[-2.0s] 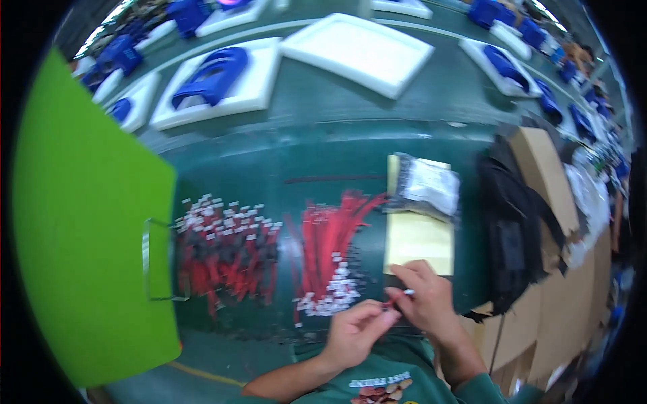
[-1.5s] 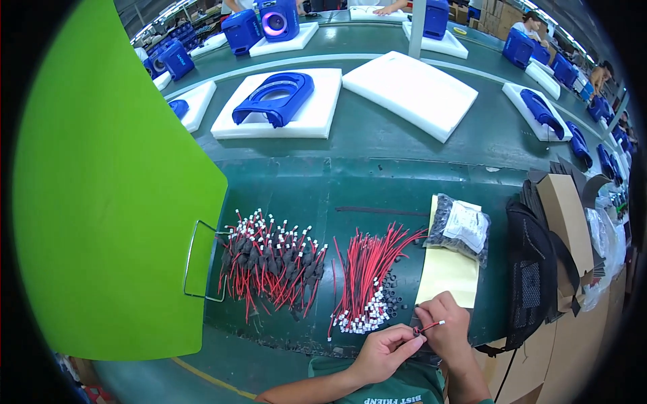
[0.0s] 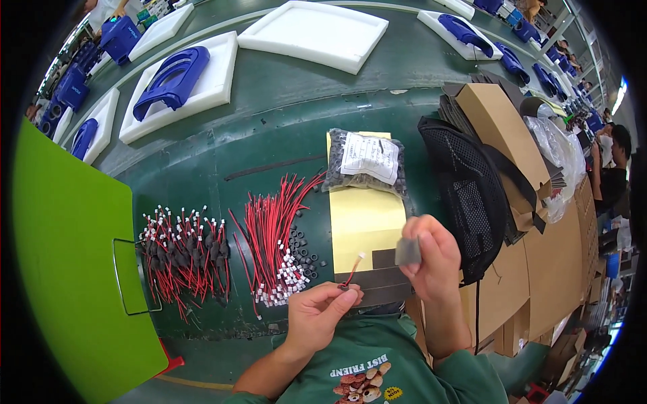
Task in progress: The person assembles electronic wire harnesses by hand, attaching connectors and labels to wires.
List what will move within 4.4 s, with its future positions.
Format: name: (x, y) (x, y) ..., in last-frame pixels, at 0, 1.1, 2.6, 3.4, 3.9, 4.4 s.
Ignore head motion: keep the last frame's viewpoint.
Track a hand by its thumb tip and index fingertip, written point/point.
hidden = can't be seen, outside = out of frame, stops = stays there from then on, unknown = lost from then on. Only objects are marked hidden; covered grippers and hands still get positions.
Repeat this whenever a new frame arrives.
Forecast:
red and black wire with white connector and ferrite ring: (346, 285) (349, 286) (347, 284) (355, 297) (362, 303) (174, 292)
dark gray adhesive foam strip: (407, 251) (356, 278) (341, 284) (354, 299) (257, 303) (174, 294)
left hand: (353, 295)/(356, 287) (349, 296)/(354, 271) (337, 286)/(339, 268) (347, 296)/(352, 294) (358, 310)/(367, 322) (181, 299)/(182, 300)
right hand: (417, 232)/(408, 242) (351, 285)/(346, 267) (353, 277)/(355, 267) (355, 296)/(352, 288) (357, 313)/(374, 303) (417, 228)/(416, 226)

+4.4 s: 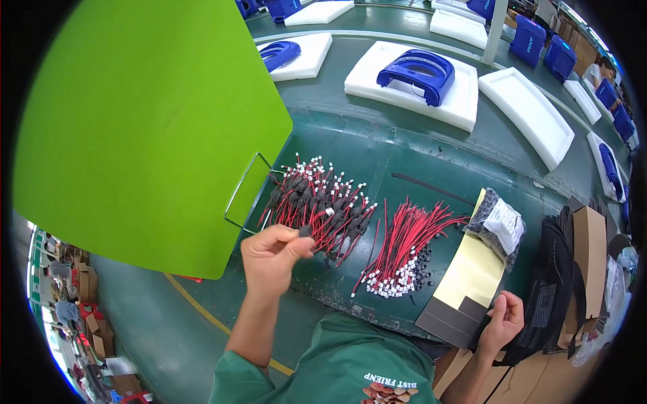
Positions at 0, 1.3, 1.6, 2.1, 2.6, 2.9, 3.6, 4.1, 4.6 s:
red and black wire with white connector: (370, 257) (356, 274) (434, 323) (468, 296) (485, 303) (493, 312) (480, 307) (475, 310) (472, 309)
left hand: (309, 239)/(308, 240) (353, 286)/(346, 285) (420, 326)/(419, 321) (431, 238)/(432, 231) (469, 293)/(479, 285) (482, 295)/(490, 283) (476, 294)/(485, 272) (472, 300)/(479, 285) (470, 293)/(476, 282)
right hand: (501, 296)/(501, 294) (468, 303)/(474, 296) (459, 302)/(456, 286) (468, 293)/(465, 279) (486, 307)/(484, 295) (488, 314)/(484, 311) (475, 314)/(472, 315) (467, 317)/(467, 316) (465, 315)/(462, 301)

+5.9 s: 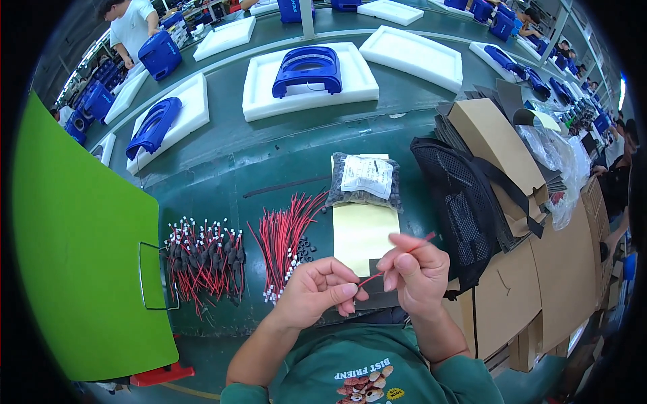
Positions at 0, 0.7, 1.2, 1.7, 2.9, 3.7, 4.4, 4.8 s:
red and black wire with white connector: (376, 276) (356, 267) (358, 264) (357, 262) (352, 259) (352, 263) (351, 257) (341, 265)
small black ferrite ring: (357, 287) (343, 274) (344, 271) (346, 270) (342, 267) (343, 270) (336, 269) (329, 276)
left hand: (352, 285)/(358, 280) (335, 271)/(335, 271) (334, 269)/(334, 270) (338, 267)/(336, 269) (335, 265)/(338, 261) (338, 267)/(339, 266) (331, 271)/(332, 267) (318, 273)/(323, 271)
right hand: (403, 250)/(389, 245) (367, 288)/(367, 285) (360, 285)/(362, 283) (358, 286)/(362, 286) (350, 280)/(352, 275) (349, 280)/(353, 277) (367, 276)/(356, 270) (373, 267)/(362, 248)

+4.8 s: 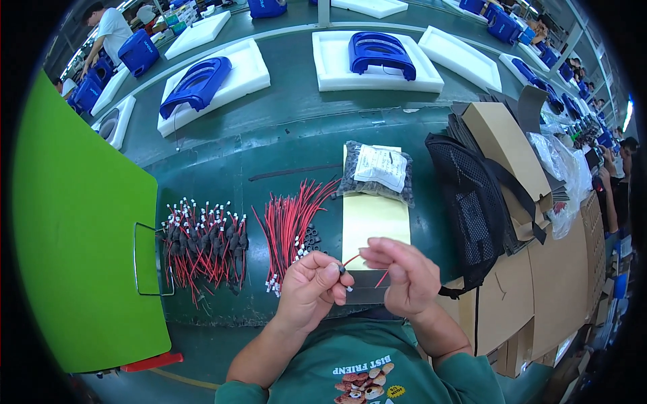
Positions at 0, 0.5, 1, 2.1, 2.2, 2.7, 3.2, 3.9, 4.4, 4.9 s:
red and black wire with white connector: (356, 258) (350, 262) (347, 265) (345, 269) (345, 269) (351, 258) (342, 266) (346, 261) (343, 260) (343, 266)
right hand: (392, 261)/(381, 241) (348, 273)/(348, 266) (370, 268)/(358, 260) (349, 279)/(343, 274) (346, 279)/(340, 277) (381, 263)/(365, 250) (357, 279)/(350, 269) (358, 281)/(355, 274) (347, 281)/(348, 274) (342, 284)/(342, 277)

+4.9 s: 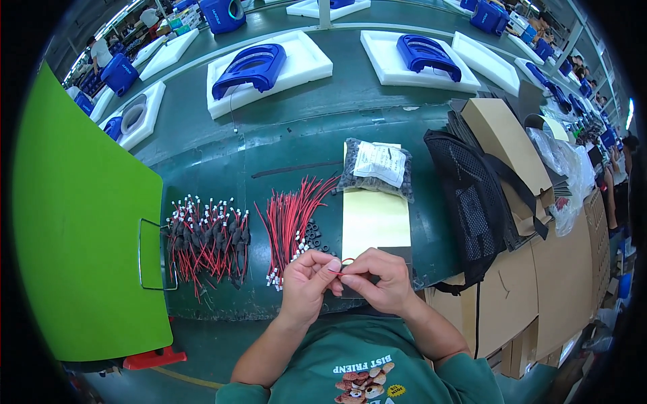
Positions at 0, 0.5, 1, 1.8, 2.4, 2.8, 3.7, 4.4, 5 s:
red and black wire with white connector: (348, 260) (356, 255) (348, 249) (354, 254) (343, 256) (355, 276) (362, 275) (359, 277) (357, 270)
small black ferrite ring: (340, 266) (344, 264) (337, 257) (345, 261) (340, 259) (348, 272) (361, 283) (358, 283) (361, 277)
left hand: (334, 262)/(335, 261) (334, 261)/(339, 259) (327, 256)/(332, 254) (333, 259)/(342, 250) (329, 257)/(338, 250) (338, 270)/(346, 264) (353, 281)/(362, 275) (350, 277)/(357, 278) (348, 278)/(343, 268)
right hand: (347, 277)/(347, 270) (363, 281)/(367, 276) (352, 276)/(359, 277) (348, 275)/(350, 260) (344, 271)/(346, 259) (354, 252)/(350, 249) (383, 232)/(372, 247) (360, 256)/(356, 261) (350, 267)/(353, 269)

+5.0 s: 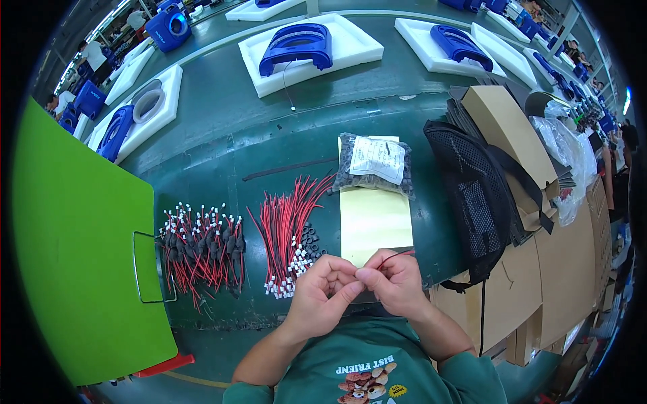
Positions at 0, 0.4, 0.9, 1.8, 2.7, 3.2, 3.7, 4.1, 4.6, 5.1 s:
red and black wire with white connector: (368, 275) (365, 281) (371, 273) (342, 253) (367, 259) (361, 257) (365, 250) (357, 243) (353, 246) (360, 264)
dark gray adhesive foam strip: hidden (392, 252) (392, 252) (392, 252) (459, 224) (406, 245) (359, 283) (365, 260) (363, 259) (375, 260)
small black ferrite ring: (373, 281) (374, 277) (376, 272) (340, 248) (366, 258) (360, 256) (366, 250) hidden hidden hidden
left hand: (360, 284)/(354, 273) (355, 287)/(348, 279) (351, 278)/(347, 261) (347, 257)/(357, 258) (367, 262)/(374, 263) (366, 264)/(372, 250) (370, 259)/(370, 249) (369, 263)/(372, 247) (370, 269)/(372, 247) (354, 268)/(362, 260)
right hand: (361, 272)/(364, 273) (376, 256)/(370, 271) (392, 249)/(385, 275) (385, 285)/(380, 280) (465, 237)/(468, 229) (449, 275)/(416, 237) (424, 289)/(374, 261) (404, 288)/(381, 244) (393, 289)/(385, 241) (385, 273)/(388, 239)

